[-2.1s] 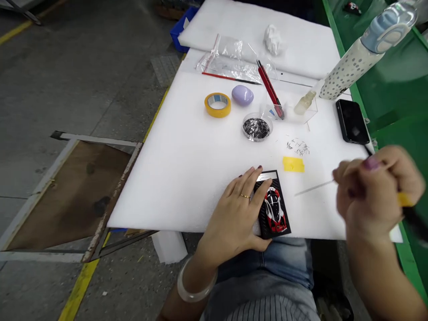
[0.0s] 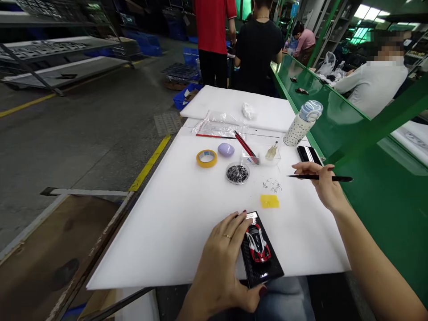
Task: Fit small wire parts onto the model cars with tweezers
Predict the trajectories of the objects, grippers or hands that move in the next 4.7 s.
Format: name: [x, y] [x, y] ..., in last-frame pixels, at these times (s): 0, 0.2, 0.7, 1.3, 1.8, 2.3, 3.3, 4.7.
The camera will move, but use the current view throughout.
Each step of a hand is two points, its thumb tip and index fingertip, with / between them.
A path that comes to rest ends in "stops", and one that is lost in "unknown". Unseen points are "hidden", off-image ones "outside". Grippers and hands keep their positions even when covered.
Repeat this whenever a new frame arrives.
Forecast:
black tweezers with yellow band: [321, 177] [318, 175] [300, 171] [296, 172] [303, 185] [294, 193] [295, 223] [292, 226]
left hand: [255, 287]/[252, 219] [268, 296]/[259, 223] [271, 306]/[257, 221] [267, 284]/[256, 219] [275, 293]/[259, 221] [274, 299]/[259, 221] [262, 255]/[256, 220] [261, 248]/[258, 220]
right hand: [331, 161]/[295, 169] [320, 160]/[292, 172] [279, 178]/[284, 181] [278, 178]/[285, 180] [282, 187]/[287, 191] [271, 202]/[278, 201] [280, 224]/[286, 229] [276, 229]/[283, 232]

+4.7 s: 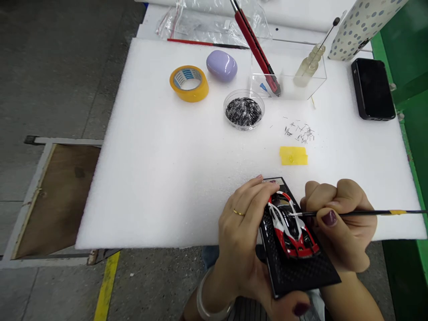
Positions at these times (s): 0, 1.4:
red and white model car on black base: [292, 227] [336, 228]
black tweezers with yellow band: [361, 213] [412, 270]
left hand: [287, 233]/[281, 187] [381, 261]/[322, 202]
right hand: [320, 211]/[334, 218] [354, 243]/[360, 235]

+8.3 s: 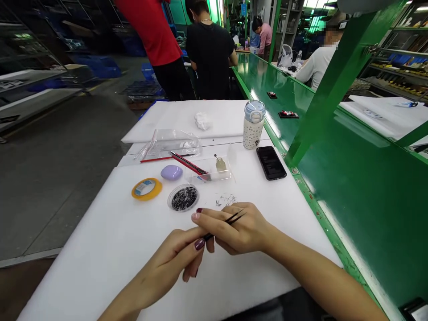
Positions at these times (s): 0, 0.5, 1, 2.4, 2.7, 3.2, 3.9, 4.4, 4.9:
black tweezers with yellow band: [224, 224] [221, 223] [217, 217] [214, 222] [213, 223] [212, 216] [210, 216] stops
left hand: [204, 237]/[210, 257] [204, 234]/[210, 236] [201, 223]/[203, 243] [201, 235]/[200, 245] [212, 237]/[207, 231] [206, 227]/[209, 229] [204, 223]/[208, 229] [197, 221]/[205, 228] [200, 223]/[205, 233]
right hand: [211, 229]/[191, 219] [216, 222]/[199, 218] [212, 222]/[198, 219] [218, 219]/[211, 215] [214, 223]/[210, 217] [215, 221]/[201, 213] [214, 224]/[194, 215] [214, 223]/[190, 214] [214, 225]/[186, 218]

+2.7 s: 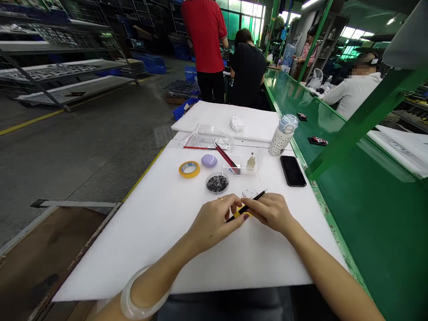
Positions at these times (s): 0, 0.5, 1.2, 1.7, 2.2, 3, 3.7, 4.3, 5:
black tweezers with yellow band: [245, 207] [247, 200] [244, 200] [242, 199] [244, 200] [237, 199] [236, 197] [233, 194] [340, 216]
left hand: [245, 216]/[240, 212] [242, 207]/[240, 211] [242, 203]/[239, 211] [239, 200]/[239, 209] [239, 203]/[238, 213] [236, 198]/[233, 210] [235, 197]/[231, 210] [232, 197]/[229, 207] unknown
right hand: [246, 207]/[242, 202] [249, 205]/[242, 194] [245, 208]/[234, 196] [246, 207]/[235, 193] [246, 208]/[233, 194] [303, 176]/[297, 176] [307, 173]/[300, 166] [303, 171]/[301, 166] [329, 193]/[332, 200]

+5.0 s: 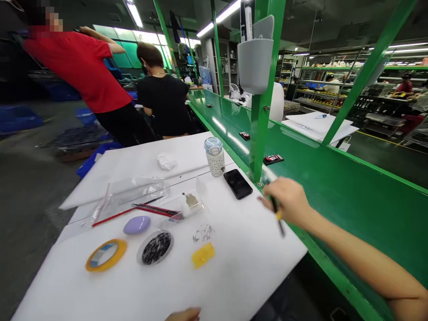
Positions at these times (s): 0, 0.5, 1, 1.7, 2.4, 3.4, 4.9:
red and white model car on black base: [273, 160] [272, 162] [295, 176] outside outside outside outside
black tweezers with yellow band: [276, 209] [283, 157] [307, 178] [216, 262] [229, 292] hidden [209, 201]
thin glue needle with dark ball end: [185, 195] [185, 195] [185, 195] [185, 195] [201, 314] hidden [184, 193]
right hand: [261, 194]/[266, 198] [268, 161]/[276, 159] [291, 177]/[305, 176] [192, 270]/[192, 265] [212, 276]/[228, 284] unknown

